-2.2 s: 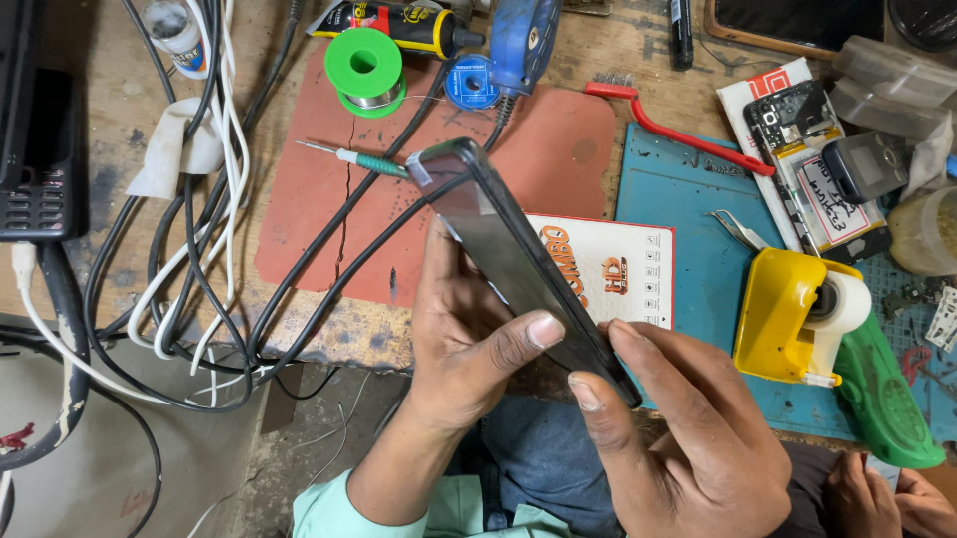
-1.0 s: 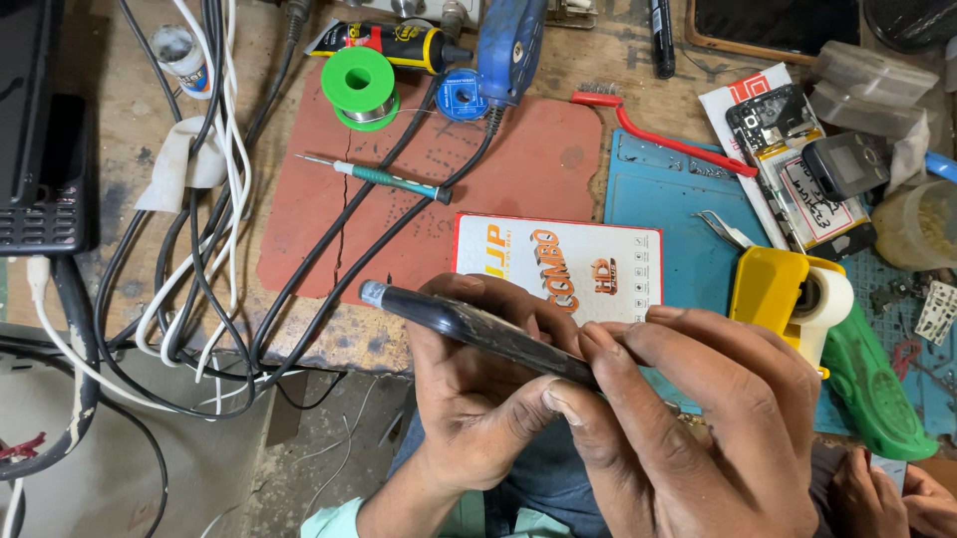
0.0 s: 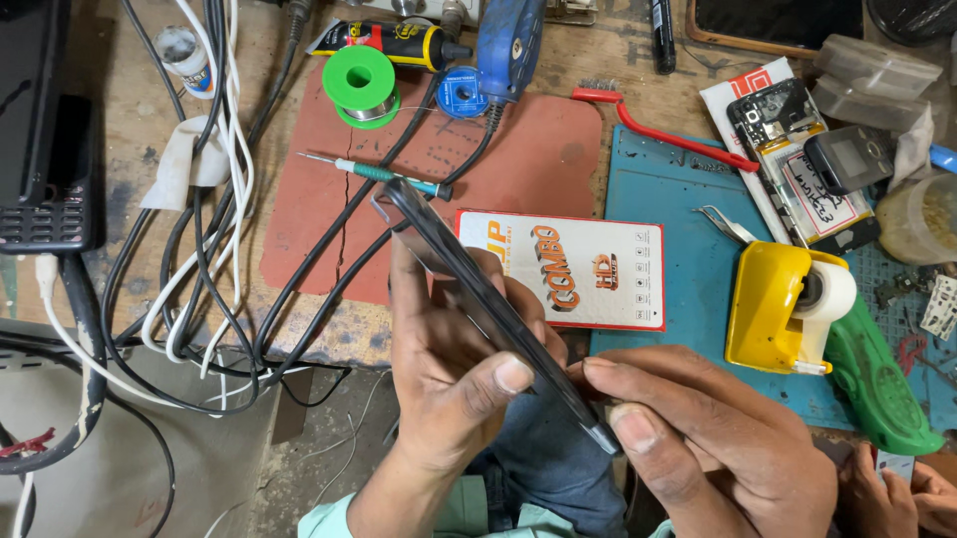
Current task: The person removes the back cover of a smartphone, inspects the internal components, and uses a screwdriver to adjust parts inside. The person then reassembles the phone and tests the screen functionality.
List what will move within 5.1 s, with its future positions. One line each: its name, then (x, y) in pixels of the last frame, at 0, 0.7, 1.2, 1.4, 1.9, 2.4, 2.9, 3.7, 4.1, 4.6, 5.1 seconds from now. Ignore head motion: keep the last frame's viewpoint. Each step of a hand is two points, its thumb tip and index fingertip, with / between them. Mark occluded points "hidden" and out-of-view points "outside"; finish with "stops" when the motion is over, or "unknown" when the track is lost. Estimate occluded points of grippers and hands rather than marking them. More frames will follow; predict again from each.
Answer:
black smartphone: (490, 314) (442, 315) (487, 270) (507, 262) (531, 253) (517, 261) (497, 253) (476, 280) (486, 275) (489, 285) (500, 278)
small piece of clear tape: (601, 439) (554, 451) (581, 411) hidden hidden hidden hidden (652, 358) (675, 474) hidden hidden
small piece of clear tape: (389, 208) (387, 187) (395, 164) (467, 146) (539, 145) (496, 151) (435, 157) hidden hidden hidden (446, 150)
left hand: (527, 371)/(443, 220) (501, 387)/(487, 256) (570, 303)/(397, 159) (584, 294)/(415, 166) (592, 289)/(448, 156) (573, 293)/(439, 166) (588, 278)/(399, 195) (495, 298)/(491, 179) (494, 292)/(478, 174) (504, 314)/(490, 181) (532, 340)/(474, 163)
right hand: (624, 410)/(608, 358) (549, 476)/(634, 352) (582, 446)/(703, 350) (560, 419)/(632, 360) (567, 390)/(599, 356) (561, 401)/(602, 366) (577, 359)/(591, 328) (657, 351)/(656, 333) (664, 481)/(611, 434) (861, 417)/(821, 391) (575, 456)/(589, 394)

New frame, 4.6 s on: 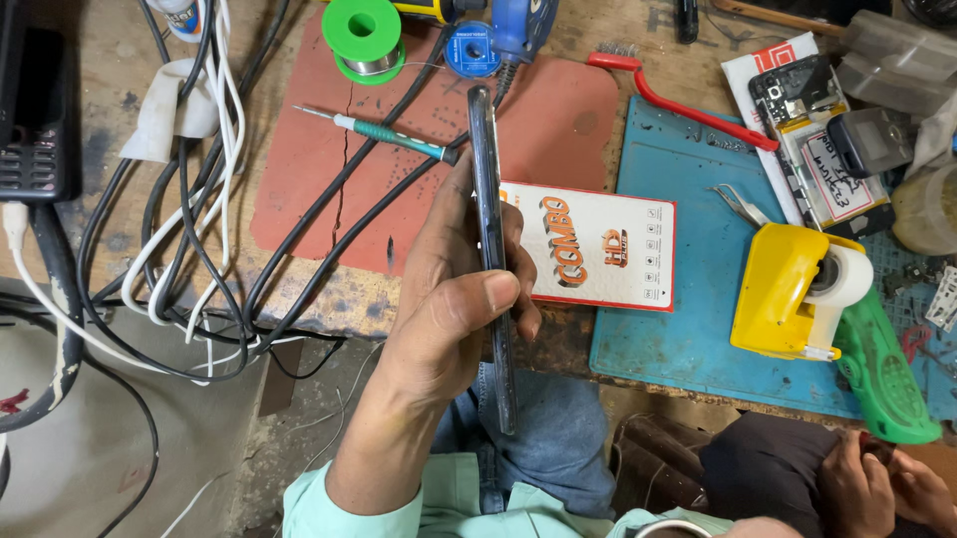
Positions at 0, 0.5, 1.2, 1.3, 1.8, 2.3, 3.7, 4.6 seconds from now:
black smartphone: (492, 257) (503, 250) (531, 280) (510, 267) (509, 272) (517, 283) (473, 315) (516, 336)
dark phone back cover: hidden hidden hidden hidden hidden hidden (545, 304) (569, 329)
small piece of clear tape: hidden (453, 111) (494, 133) (464, 122) (470, 128) (491, 137) hidden (509, 220)
left hand: (509, 286)/(496, 149) (537, 314)/(481, 128) (559, 362)/(505, 155) (545, 338)/(492, 146) (541, 343)/(489, 147) (544, 362)/(507, 163) (488, 380)/(519, 239) (527, 439)/(502, 229)
right hand: (844, 406)/(807, 380) (571, 434)/(588, 373) (583, 415)/(592, 344) (580, 441)/(592, 380) (552, 460)/(568, 394) (554, 458)/(568, 386) (590, 421)/(623, 348) (541, 376)/(569, 328)

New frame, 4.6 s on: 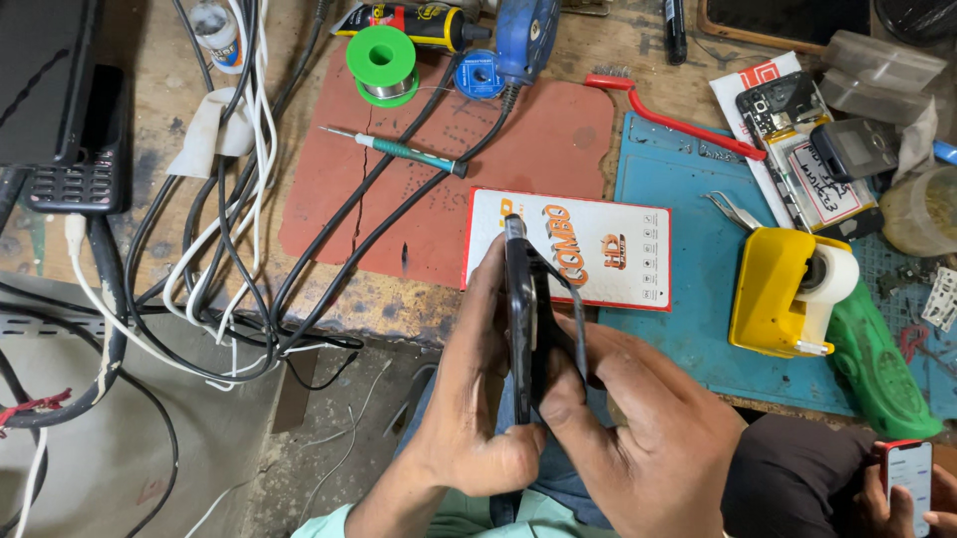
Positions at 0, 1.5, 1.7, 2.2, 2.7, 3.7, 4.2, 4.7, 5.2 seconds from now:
black smartphone: (522, 336) (477, 388) (487, 371) (453, 343) (298, 291) (524, 446) (460, 311) (457, 284) (473, 243)
dark phone back cover: (573, 329) (649, 372) (642, 364) (622, 355) (747, 279) (590, 221) stops
small piece of clear tape: (514, 227) hidden hidden (423, 165) (140, 174) (584, 289) (702, 466) hidden hidden
left hand: (534, 435)/(508, 238) (422, 418)/(495, 346) (459, 412)/(497, 330) (442, 353)/(488, 305) (271, 281)/(290, 216) (496, 472)/(557, 345) (363, 285)/(480, 234) (482, 278)/(410, 198) (480, 240)/(424, 171)
right hand: (547, 375)/(573, 329) (690, 356)/(672, 303) (685, 341)/(659, 293) (670, 305)/(624, 279) (775, 277)/(747, 246) (598, 269)/(578, 295) (724, 408)/(759, 340) outside/(787, 477) (755, 427)/(764, 271)

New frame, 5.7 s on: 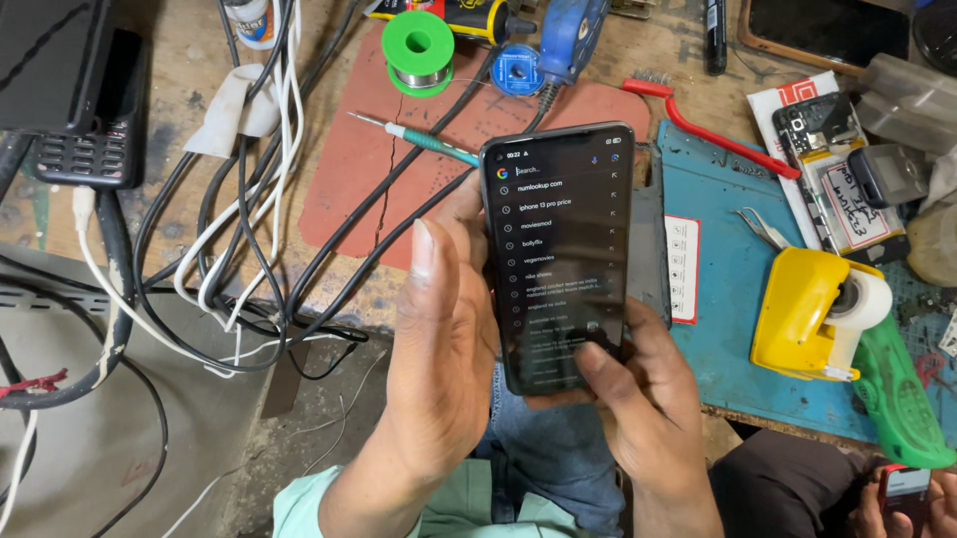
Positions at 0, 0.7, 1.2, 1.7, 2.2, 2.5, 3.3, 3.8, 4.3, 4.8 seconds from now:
black smartphone: (559, 257) (546, 309) (504, 404) (502, 413) (501, 407) (472, 343) (476, 270) (475, 272) (493, 271) (502, 265)
left hand: (414, 212)/(518, 166) (403, 200)/(542, 197) (405, 279)/(521, 346) (411, 289)/(524, 372) (398, 276)/(504, 352) (309, 269)/(394, 226) (454, 296)/(454, 256) (460, 294)/(459, 258) (452, 295)/(460, 262) (348, 282)/(352, 146)
right hand: (595, 351)/(587, 296) (642, 418)/(591, 330) (626, 407)/(486, 377) (597, 430)/(471, 366) (602, 433)/(468, 381) (553, 410)/(551, 352) (501, 293)/(500, 247) (512, 291)/(496, 258) (543, 287)/(538, 245) (570, 286)/(590, 244)

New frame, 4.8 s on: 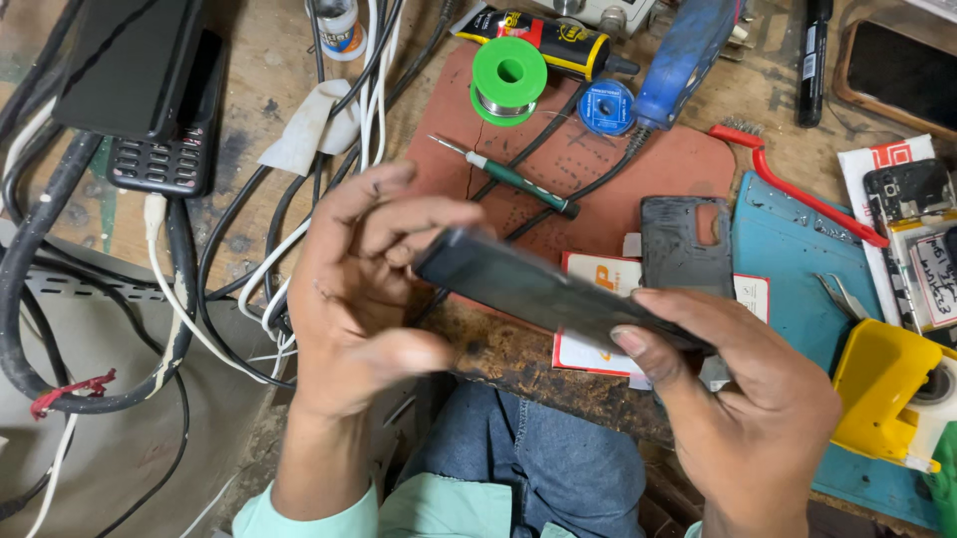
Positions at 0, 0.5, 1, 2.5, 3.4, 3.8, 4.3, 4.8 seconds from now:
black smartphone: (556, 302) (553, 266) (559, 280) (569, 285) (558, 288) (563, 293) (551, 275) (545, 269)
left hand: (427, 330)/(434, 179) (459, 256)/(549, 250) (465, 272)/(568, 269) (473, 266)/(592, 274) (466, 269)/(546, 260) (468, 271)/(586, 277) (544, 326)/(574, 275) (435, 326)/(528, 249)
right hand: (627, 333)/(654, 293) (638, 334)/(656, 297) (640, 334)/(649, 311) (641, 339)/(652, 314) (638, 351)/(649, 323) (635, 354)/(647, 326) (647, 398)/(666, 327) (540, 445)/(537, 365)

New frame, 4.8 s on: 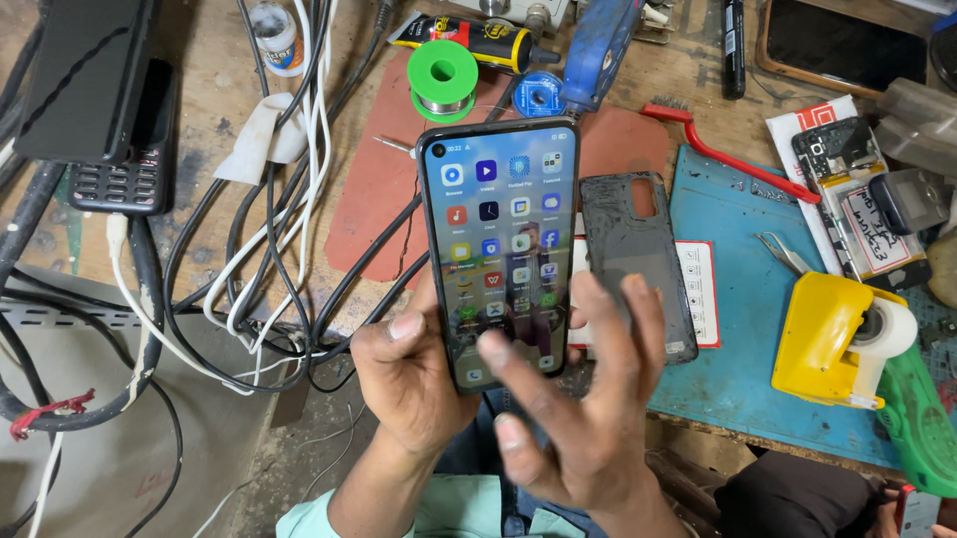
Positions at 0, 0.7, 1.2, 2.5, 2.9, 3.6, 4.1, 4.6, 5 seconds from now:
black smartphone: (502, 254) (451, 280) (507, 303) (547, 306) (534, 308) (526, 298) (570, 340) (570, 333) (562, 325)
dark phone back cover: (637, 262) (637, 262) (654, 248) stops
white and red COMBO box: (691, 291) (691, 291) (615, 272) (708, 263) stops
left hand: (401, 318)/(487, 238) (372, 319)/(537, 217) (441, 334)/(575, 289) (592, 389)/(484, 225) (579, 379)/(487, 222) (574, 364)/(486, 219) (599, 415)/(516, 255) (601, 416)/(517, 251) (591, 403)/(511, 241)
right hand: (510, 422)/(502, 345) (678, 404)/(686, 353) (626, 308)/(703, 268) (631, 380)/(648, 335) (608, 403)/(619, 349) (606, 409)/(621, 362) (644, 383)/(667, 340) (645, 361)/(676, 321) (629, 370)/(649, 316)

